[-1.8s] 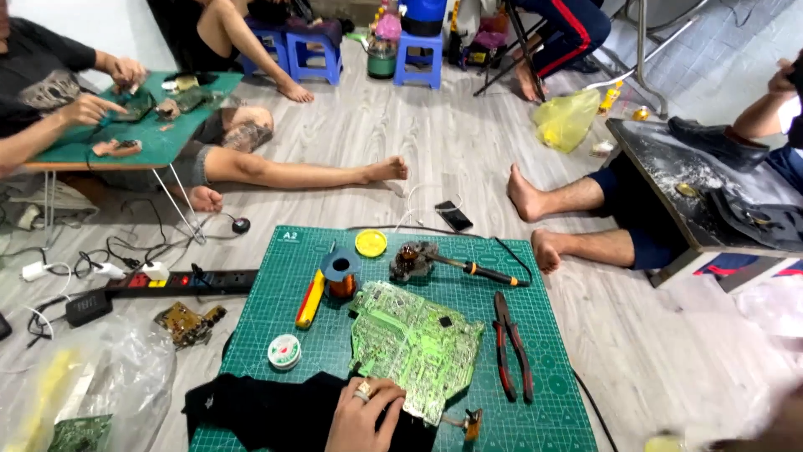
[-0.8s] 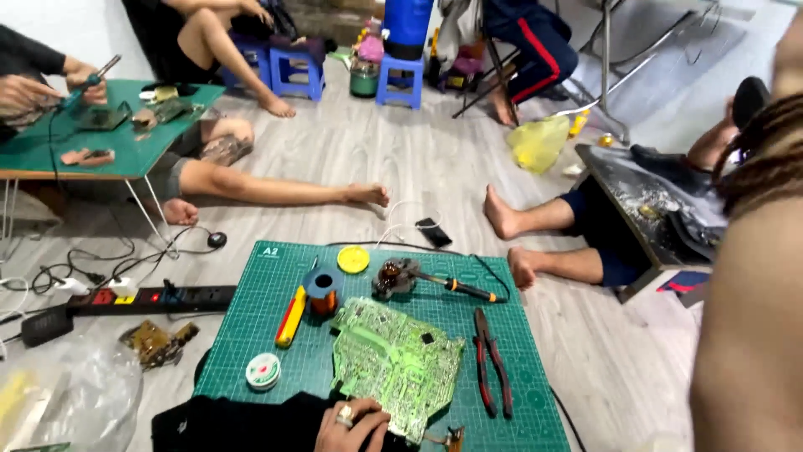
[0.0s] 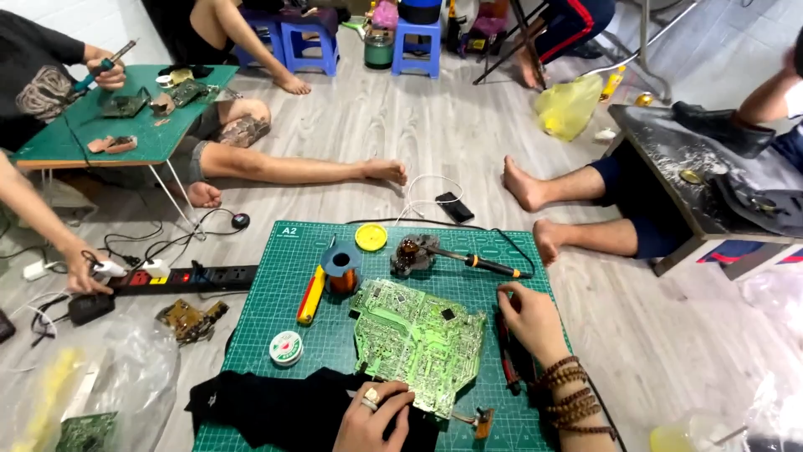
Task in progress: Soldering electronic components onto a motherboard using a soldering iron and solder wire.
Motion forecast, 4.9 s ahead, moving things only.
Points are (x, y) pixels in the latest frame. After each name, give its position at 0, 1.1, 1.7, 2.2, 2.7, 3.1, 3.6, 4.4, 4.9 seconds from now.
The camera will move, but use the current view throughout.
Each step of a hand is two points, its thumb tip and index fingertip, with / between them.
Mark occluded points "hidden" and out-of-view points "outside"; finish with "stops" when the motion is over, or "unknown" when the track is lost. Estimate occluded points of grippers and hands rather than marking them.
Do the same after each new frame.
large green circuit board: (418, 344) (421, 348) (422, 338) (425, 333) stops
orange and black soldering iron: (477, 262) (480, 260) (514, 267) (520, 265) (529, 273) (531, 278) (527, 275) stops
left hand: (404, 415)/(411, 400) (425, 421)/(424, 410) (442, 399)/(439, 390) (430, 377)/(420, 339) (426, 387)/(420, 343) (416, 384)/(419, 340) (424, 334)/(429, 320) (426, 334)/(435, 324) (424, 336)/(435, 324)
right hand: (501, 298)/(501, 293) (493, 257)/(493, 262) (532, 259)/(532, 265) (543, 255)/(529, 260) (544, 258)/(539, 278) (544, 262)/(537, 265) (544, 260)/(532, 264) (541, 261)/(529, 265) (535, 259)/(526, 264)

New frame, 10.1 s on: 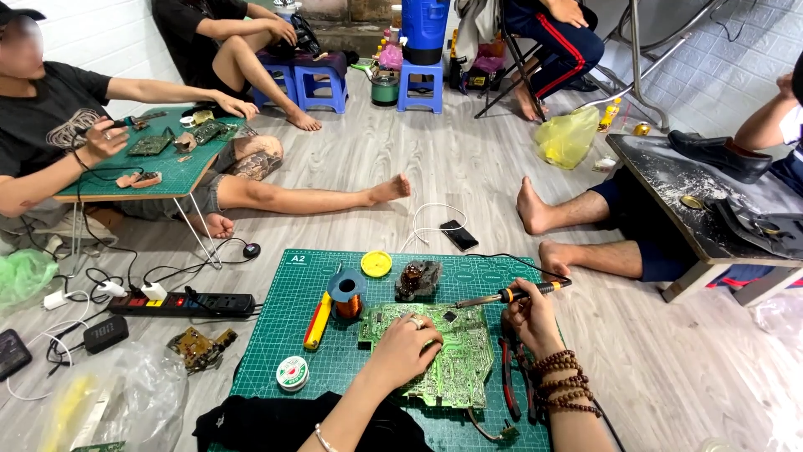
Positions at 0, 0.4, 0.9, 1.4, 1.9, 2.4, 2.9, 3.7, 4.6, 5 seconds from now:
orange and black soldering iron: (511, 294) (508, 296) (508, 296) (507, 295) (511, 295) (510, 295) (546, 289) (568, 283) (555, 257) (551, 260)
right hand: (522, 279)/(515, 288) (519, 280)/(512, 288) (519, 281)/(511, 289) (519, 280)/(511, 289) (526, 278)/(518, 287) (523, 279)/(513, 288) (557, 277)/(548, 283) (584, 273)/(580, 259) (563, 245)/(565, 261) (556, 247)/(562, 262)

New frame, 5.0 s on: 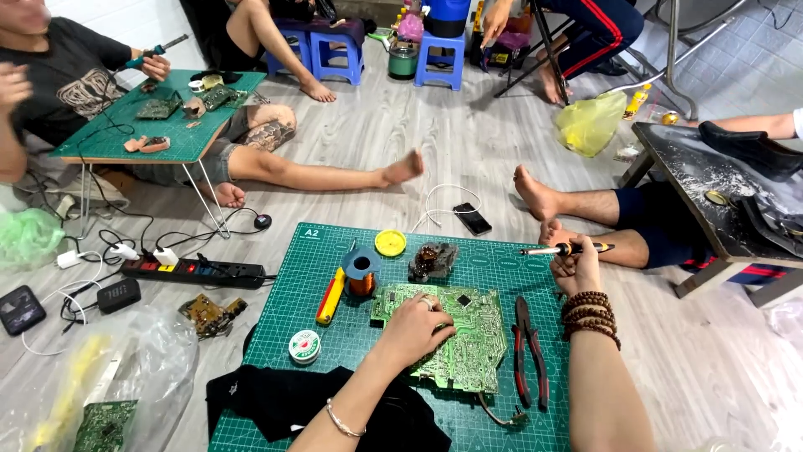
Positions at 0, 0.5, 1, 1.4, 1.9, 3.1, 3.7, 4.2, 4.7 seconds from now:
orange and black soldering iron: (566, 249) (566, 251) (565, 254) (563, 258) (557, 263) (566, 252) (543, 270) (536, 268) (536, 267)
left hand: (451, 327)/(449, 326) (453, 330)/(450, 325) (452, 326)/(447, 323) (452, 328)/(447, 325) (451, 325)/(447, 322) (450, 324)/(447, 325) (452, 323)/(449, 323) (451, 323)/(449, 322) (442, 314)/(441, 313)
right hand: (573, 236)/(577, 252) (578, 237)/(580, 254) (577, 241)/(577, 257) (577, 243)/(575, 258) (567, 253)/(570, 239) (588, 226)/(570, 211) (556, 258)/(542, 241) (550, 254)/(533, 244) (553, 254)/(539, 262)

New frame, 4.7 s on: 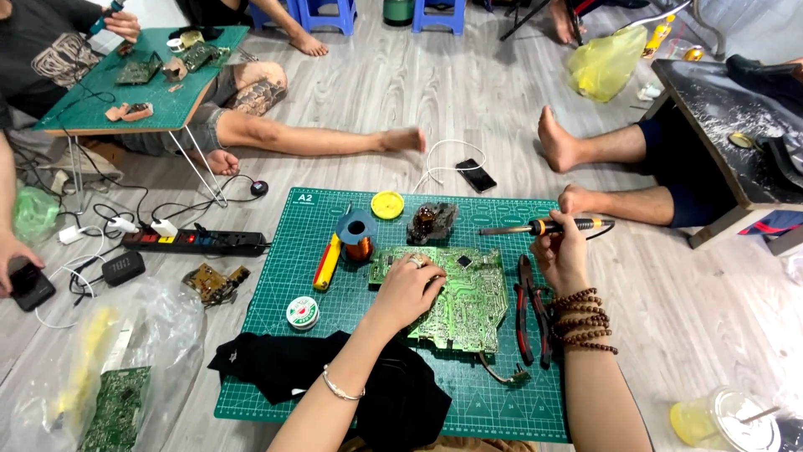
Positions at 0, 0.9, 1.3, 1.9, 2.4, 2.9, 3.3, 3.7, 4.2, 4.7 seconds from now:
orange and black soldering iron: (541, 227) (535, 240) (533, 246) (530, 252) (537, 256) (543, 261) (537, 262) stops
left hand: (442, 279)/(442, 278) (459, 277)/(440, 257) (463, 291)/(442, 254) (460, 291)/(440, 253) (465, 300)/(441, 251) (466, 306)/(443, 237) stops
right hand: (558, 213)/(544, 222) (544, 222)/(529, 233) (538, 228)/(535, 246) (534, 234)/(533, 249) (542, 236)/(542, 254) (553, 238)/(552, 247) (546, 244)/(543, 252) (548, 244)/(546, 250) (544, 247)/(542, 252) (543, 247)/(541, 255)

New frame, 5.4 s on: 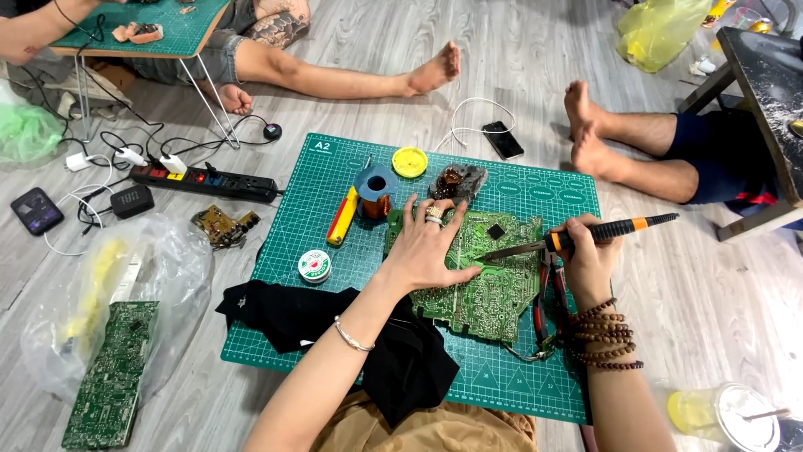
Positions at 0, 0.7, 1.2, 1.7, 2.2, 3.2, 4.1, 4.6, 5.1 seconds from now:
large green circuit board: (467, 272) (462, 277) (460, 277) (458, 276) (457, 276) (451, 277) (448, 271) (456, 275) (459, 274)
orange and black soldering iron: (561, 240) (555, 241) (554, 241) (556, 239) (570, 231) (578, 225) (578, 219) (575, 233) (558, 238)
left hand: (480, 272)/(463, 205) (478, 272)/(460, 208) (477, 271)/(459, 207) (476, 272)/(458, 207) (478, 270)/(455, 210) (481, 268)/(460, 221) (465, 268)/(451, 263) (480, 281)/(459, 220) (480, 282)/(468, 217)
right hand: (572, 222)/(569, 229) (565, 222)/(558, 234) (565, 221)/(557, 233) (568, 222)/(562, 229) (586, 215)/(583, 225) (594, 210)/(582, 223) (594, 205)/(579, 212) (591, 210)/(588, 221) (570, 214)/(571, 223)

